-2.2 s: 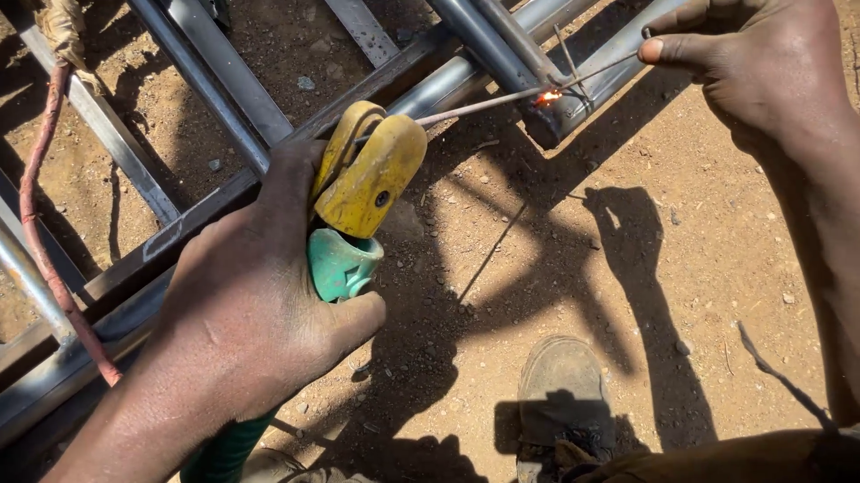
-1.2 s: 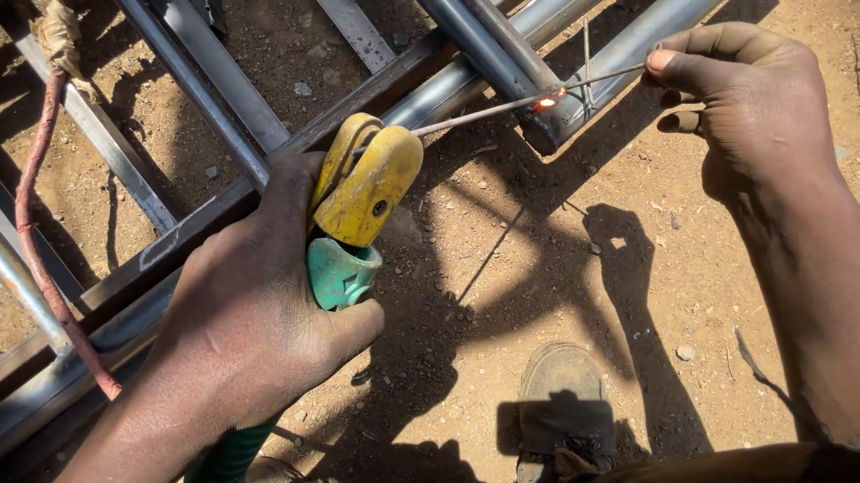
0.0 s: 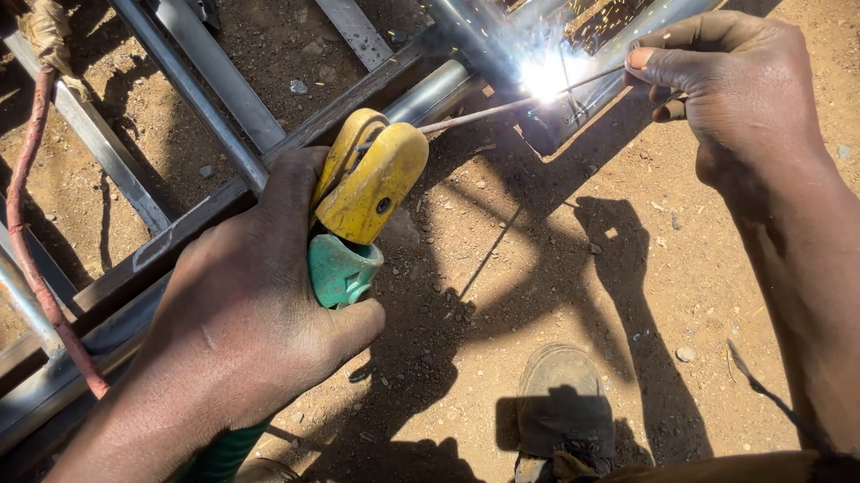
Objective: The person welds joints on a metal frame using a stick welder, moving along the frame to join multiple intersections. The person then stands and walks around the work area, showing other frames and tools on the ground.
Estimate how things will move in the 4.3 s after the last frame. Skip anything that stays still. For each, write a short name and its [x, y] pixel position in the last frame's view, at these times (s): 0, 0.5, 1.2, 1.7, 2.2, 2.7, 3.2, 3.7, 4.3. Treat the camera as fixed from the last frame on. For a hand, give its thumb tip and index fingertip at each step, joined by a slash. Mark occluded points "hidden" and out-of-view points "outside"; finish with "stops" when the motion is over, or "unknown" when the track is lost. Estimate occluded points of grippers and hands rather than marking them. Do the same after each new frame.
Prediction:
yellow and green electrode holder with welding rod: [349, 235] [342, 232] [351, 230] [349, 225] [363, 220] [315, 237] [313, 270] [327, 271] [332, 277]
cross-shaped metal filler rod: [580, 83] [577, 86] [585, 83] [619, 71] [644, 79] [604, 113] [585, 98] [583, 101] [587, 104]
left hand: [360, 303]/[341, 177] [358, 303]/[334, 137] [366, 299]/[346, 165] [366, 297]/[343, 129] [375, 288]/[357, 167] [337, 306]/[312, 137] [328, 329]/[316, 193] [338, 330]/[331, 185] [356, 334]/[331, 297]
right hand: [623, 58]/[639, 52] [621, 60]/[637, 55] [612, 68]/[629, 58] [666, 66]/[683, 56] [686, 101]/[706, 86] [641, 135]/[647, 109] [603, 136]/[575, 138] [603, 146]/[573, 147] [605, 174]/[583, 151]

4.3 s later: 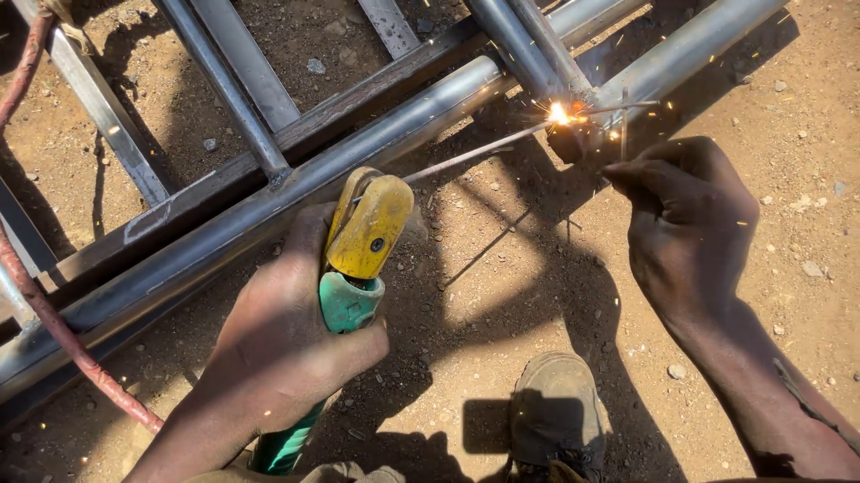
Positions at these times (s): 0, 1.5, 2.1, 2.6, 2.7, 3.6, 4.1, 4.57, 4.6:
yellow and green electrode holder with welding rod: [353, 272] [364, 267] [368, 251] [368, 253] [369, 254] [378, 247] stops
cross-shaped metal filler rod: [625, 119] [620, 125] [621, 116] [622, 118] [624, 118] [620, 107] [622, 105] [611, 108] [612, 108]
left hand: [376, 334]/[350, 293] [379, 319]/[363, 242] [380, 315]/[373, 165] [380, 317]/[377, 166] [379, 315]/[380, 162] [389, 311]/[379, 159] [393, 305]/[379, 172] stops
right hand: [633, 191]/[616, 166] [629, 168]/[628, 185] [627, 169]/[628, 180] [629, 169]/[635, 175] [628, 169]/[635, 174] [631, 157]/[633, 166] [626, 153]/[630, 159] [612, 158]/[614, 160] [613, 158]/[614, 159]

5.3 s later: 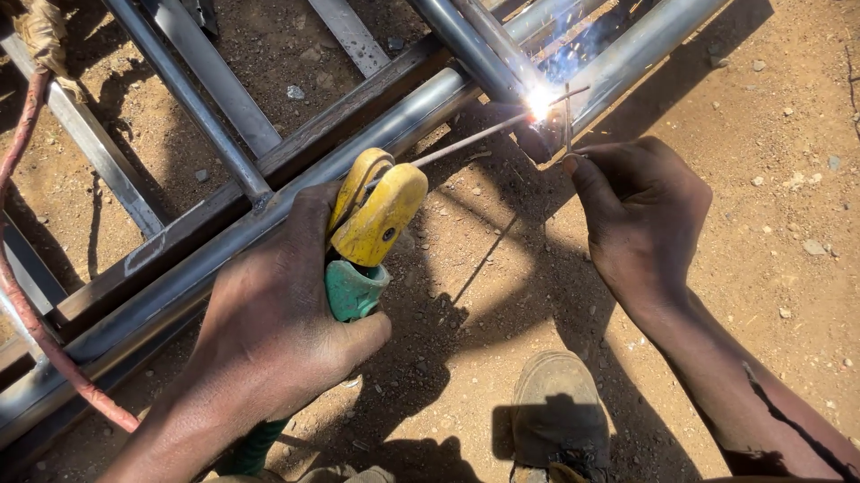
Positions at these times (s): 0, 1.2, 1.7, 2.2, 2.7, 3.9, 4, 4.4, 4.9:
yellow and green electrode holder with welding rod: [359, 260] [360, 259] [363, 257] [342, 264] [350, 269] [360, 258] [356, 260] [351, 254] [353, 225]
cross-shaped metal filler rod: [568, 110] [569, 107] [568, 112] [697, 34] [759, 42] [650, 90] [654, 86] [694, 60] [721, 128]
left hand: [371, 318]/[354, 191] [374, 318]/[355, 189] [376, 313]/[359, 192] [356, 324]/[340, 193] [361, 323]/[345, 203] [370, 317]/[353, 211] [368, 317]/[349, 195] [361, 311]/[350, 183] [364, 295]/[358, 145]
right hand: [572, 159]/[574, 157] [582, 150]/[590, 158] [583, 154]/[589, 159] [710, 96]/[710, 106] [788, 89]/[784, 91] [695, 119]/[711, 114] [702, 117]/[714, 111] [743, 102]/[749, 88] [768, 168]/[771, 159]

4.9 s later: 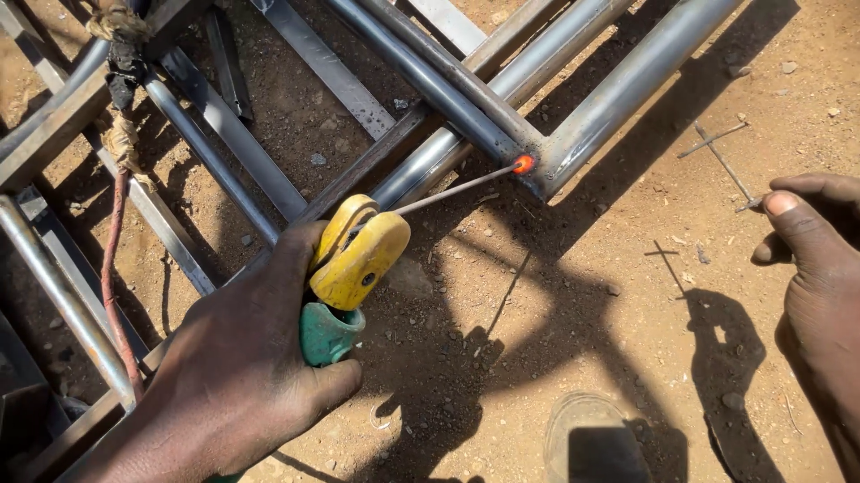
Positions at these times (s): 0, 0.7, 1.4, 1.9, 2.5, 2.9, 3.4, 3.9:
yellow and green electrode holder with welding rod: [336, 303] [384, 184] [347, 116] [350, 170] [351, 196] [352, 206] [359, 206] [322, 253]
cross-shaped metal filler rod: [720, 158] [691, 269] hidden hidden [672, 294] [658, 295] stops
left hand: [345, 368]/[340, 229] [405, 282]/[368, 126] [329, 235]/[345, 136] [340, 288]/[323, 196] [374, 308]/[337, 204] [368, 317]/[326, 213] [366, 312]/[338, 208] [337, 358]/[316, 233]
right hand: [778, 197]/[780, 187] [737, 301]/[741, 292] unknown

